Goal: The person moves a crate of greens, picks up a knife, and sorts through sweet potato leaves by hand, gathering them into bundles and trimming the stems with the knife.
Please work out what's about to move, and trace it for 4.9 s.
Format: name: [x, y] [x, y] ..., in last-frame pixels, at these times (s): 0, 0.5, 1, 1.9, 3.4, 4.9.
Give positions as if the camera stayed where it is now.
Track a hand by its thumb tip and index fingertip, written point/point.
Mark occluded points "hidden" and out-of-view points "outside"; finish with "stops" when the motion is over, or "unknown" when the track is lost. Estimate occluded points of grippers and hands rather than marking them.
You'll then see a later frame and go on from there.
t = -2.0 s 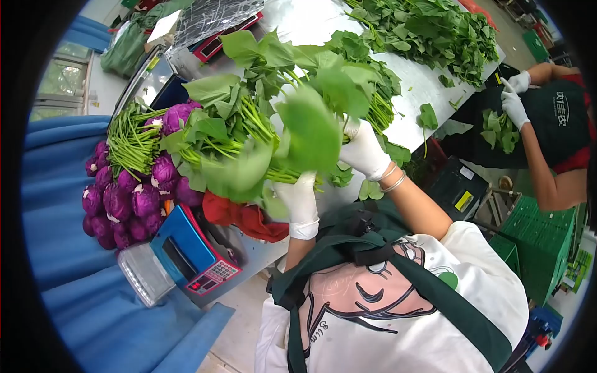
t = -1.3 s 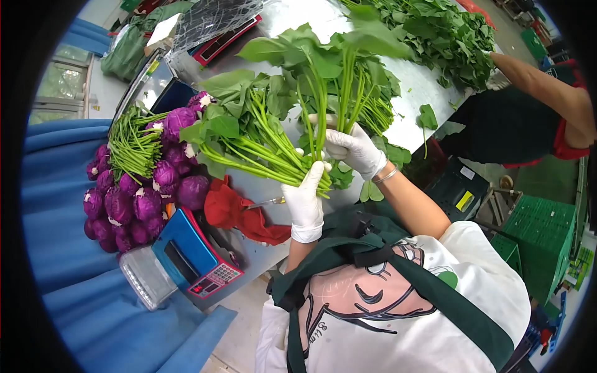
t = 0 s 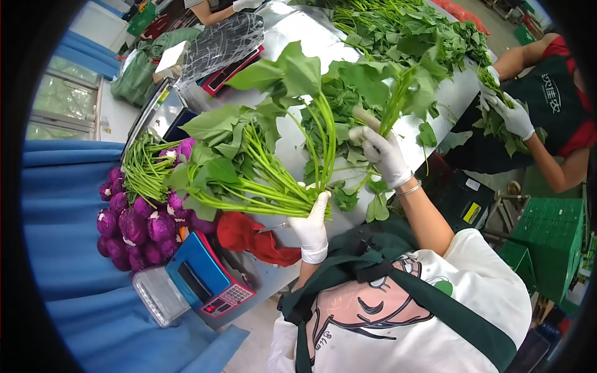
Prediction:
bundle of sweet potato leaves: [254, 168] [263, 168] [278, 168] [269, 157] [228, 187] [268, 161]
handful of sweet potato leaves: [396, 95] [349, 107] [358, 101] [304, 125] hidden [375, 113]
left hand: [323, 194]/[303, 184] [325, 195]/[308, 183] [326, 188]/[313, 178] [326, 189]/[314, 178] [287, 192]/[267, 190] [323, 207]/[317, 192]
right hand: [365, 127]/[358, 125] [325, 154]/[317, 157] [343, 144]/[336, 155] [336, 168]/[339, 158] [324, 178]/[321, 187] [350, 151]/[348, 153]

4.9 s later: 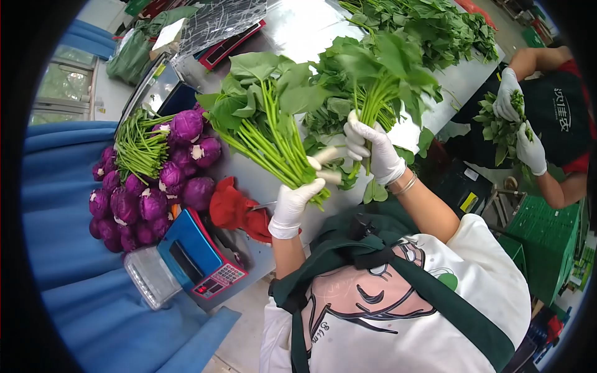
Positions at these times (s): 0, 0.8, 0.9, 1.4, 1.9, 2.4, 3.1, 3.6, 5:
bundle of sweet potato leaves: [266, 131] [265, 137] [256, 144] [252, 148] [253, 158] [261, 146] [213, 165] [242, 136] [264, 143]
handful of sweet potato leaves: [382, 86] [359, 85] [354, 89] [362, 85] [386, 81] [381, 90] [406, 102] [314, 94] [333, 91]
left hand: [324, 181]/[317, 165] [323, 165]/[313, 150] [322, 164]/[310, 150] [303, 154]/[296, 146] [305, 152]/[297, 145] [310, 150]/[296, 143] [251, 150]/[249, 150] [328, 156]/[309, 146] [307, 161]/[306, 146]
right hand: [354, 124]/[352, 126] [330, 143]/[335, 135] [331, 150]/[336, 139] [340, 142]/[339, 139] [355, 121]/[351, 118] [351, 127]/[342, 137] [376, 139]/[371, 144] [312, 149]/[308, 143] [319, 144]/[322, 141]

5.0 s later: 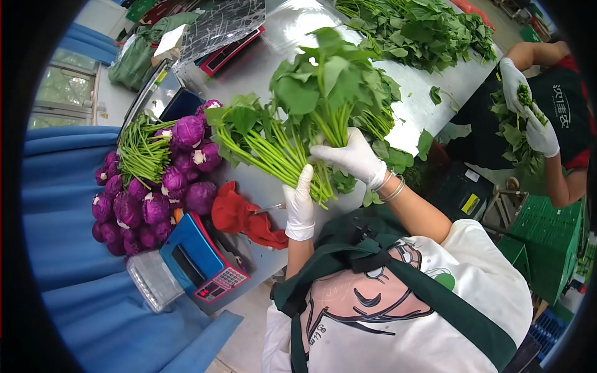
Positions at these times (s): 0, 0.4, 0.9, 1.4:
bundle of sweet potato leaves: [263, 147] [242, 162] [217, 174] [254, 132]
handful of sweet potato leaves: [328, 95] [379, 113] [378, 115] [385, 90]
left hand: [305, 165]/[304, 150] [258, 157]/[268, 150] [242, 165]/[249, 157] [293, 159]/[305, 150]
right hand: [316, 148]/[319, 145] [352, 144]/[347, 153] [352, 157]/[349, 164] [350, 135]/[342, 136]

